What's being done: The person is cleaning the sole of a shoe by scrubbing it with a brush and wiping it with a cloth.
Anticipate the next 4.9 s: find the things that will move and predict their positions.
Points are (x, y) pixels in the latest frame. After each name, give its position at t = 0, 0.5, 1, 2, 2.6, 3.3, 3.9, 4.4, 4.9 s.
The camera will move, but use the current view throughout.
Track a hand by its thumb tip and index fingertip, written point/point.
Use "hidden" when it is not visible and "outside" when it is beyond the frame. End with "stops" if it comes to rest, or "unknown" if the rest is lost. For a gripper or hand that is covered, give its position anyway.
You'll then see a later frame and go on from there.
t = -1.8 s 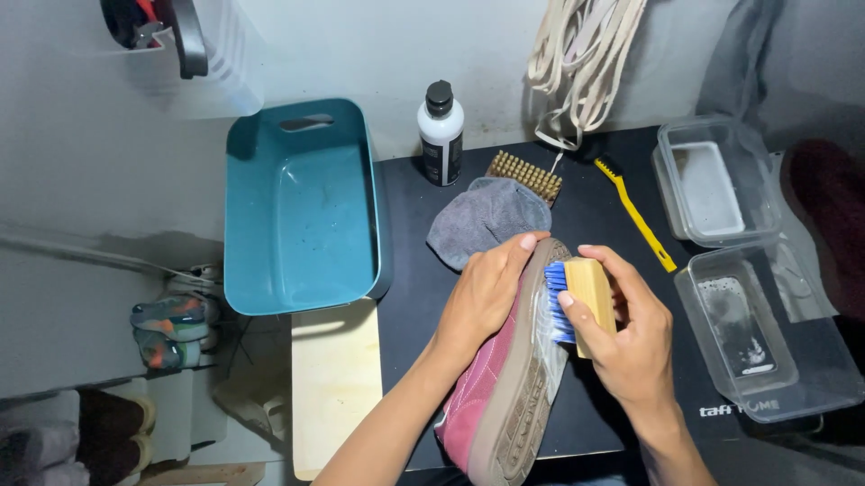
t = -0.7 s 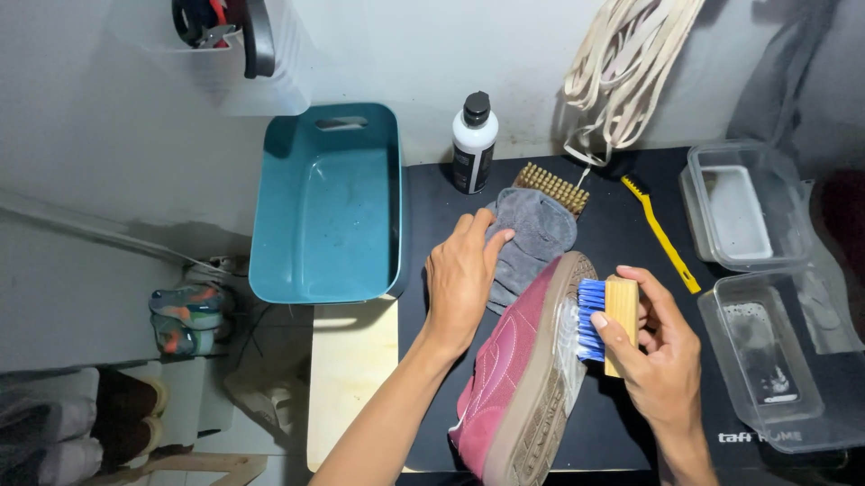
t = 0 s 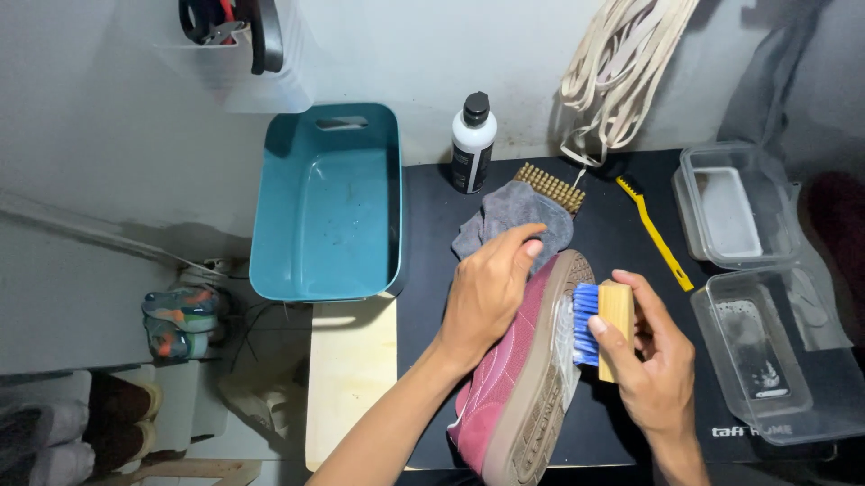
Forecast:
wooden brush with blue bristles: (604, 328) (588, 341) (591, 381) (593, 344) (590, 325) (591, 348) (593, 334) (587, 314) (594, 361)
left hand: (535, 245)/(542, 229) (555, 262)/(560, 246) stops
right hand: (597, 323)/(613, 280) (571, 338)/(584, 301) (573, 378)/(585, 342) (573, 341)/(585, 300) (572, 321)/(583, 283) (570, 347)/(579, 305) (575, 331)/(585, 292) (570, 306)/(585, 271) (572, 357)/(581, 320)

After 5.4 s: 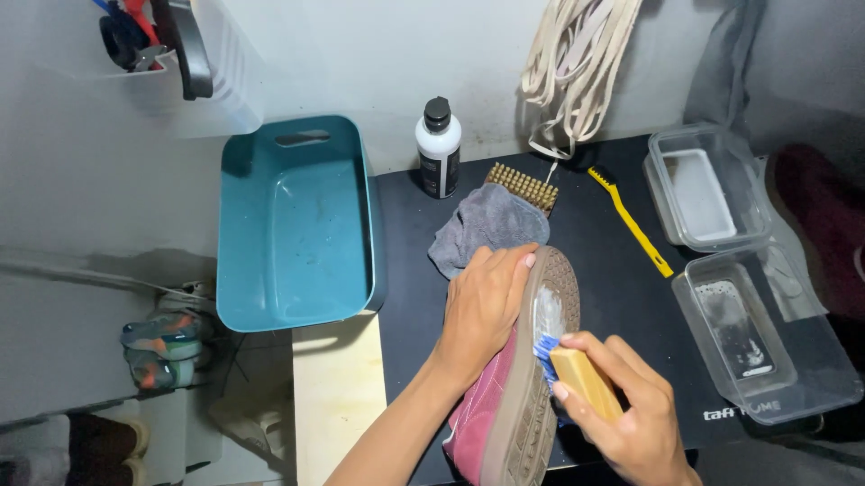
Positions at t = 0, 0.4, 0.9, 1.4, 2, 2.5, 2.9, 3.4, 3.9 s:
wooden brush with blue bristles: (578, 382) (568, 304) (579, 307) (586, 378) (584, 393) (579, 357) (569, 307) (575, 354) (575, 359)
right hand: (558, 387)/(565, 342) (549, 300)/(558, 261) (557, 301)/(573, 263) (567, 378)/(579, 337) (566, 396)/(576, 356) (562, 366)/(569, 316) (544, 305)/(556, 258) (553, 357)/(560, 315) (554, 366)/(560, 315)

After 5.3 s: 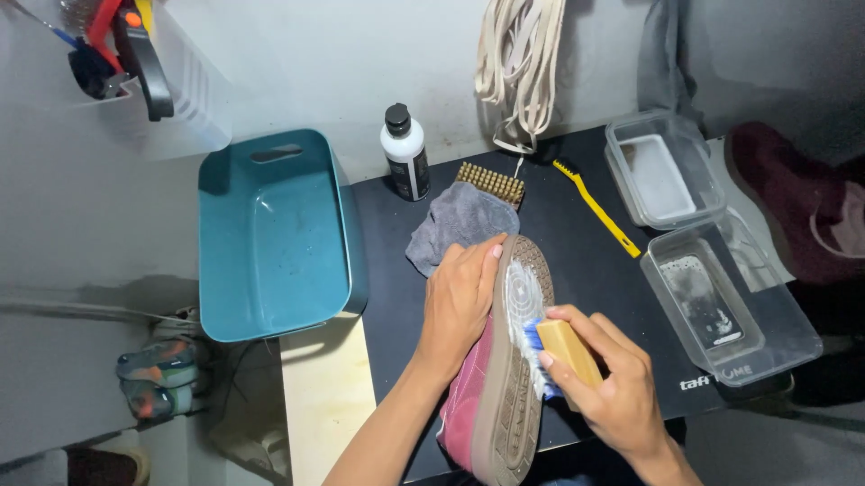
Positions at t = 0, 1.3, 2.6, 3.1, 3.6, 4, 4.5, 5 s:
wooden brush with blue bristles: (562, 358) (559, 320) (570, 294) (542, 332) (535, 302) (568, 384) (552, 352) (576, 353)
left hand: (493, 251)/(506, 238) (493, 249)/(506, 236) (495, 250)/(510, 245) (494, 249)/(508, 243) (492, 251)/(508, 242) (494, 252)/(510, 243) (495, 252)/(508, 245) (481, 298)/(480, 266)
right hand: (543, 356)/(548, 317) (545, 321)/(545, 277) (559, 288)/(559, 245) (525, 339)/(527, 289) (519, 301)/(520, 260) (551, 393)/(552, 344) (533, 363)/(531, 314) (571, 342)/(577, 300)

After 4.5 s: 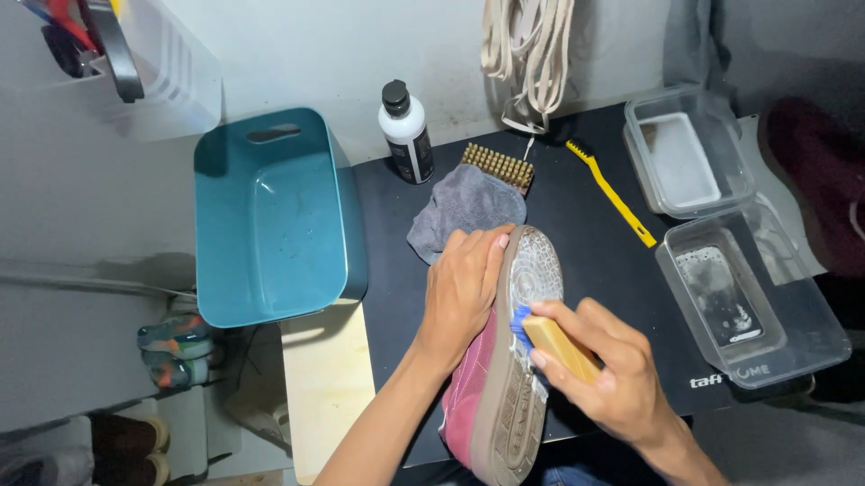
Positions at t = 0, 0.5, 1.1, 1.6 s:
pink sneaker with tan sole: (506, 360) (509, 360) (511, 360) (541, 348)
wooden brush with blue bristles: (556, 347) (582, 346) (579, 333) (672, 347)
left hand: (499, 241)/(515, 231) (483, 289)/(483, 254) (502, 441)/(482, 397) (490, 424)/(481, 365)
right hand: (536, 357)/(535, 306) (577, 336)/(586, 291) (576, 322)/(581, 279) (680, 341)/(704, 273)

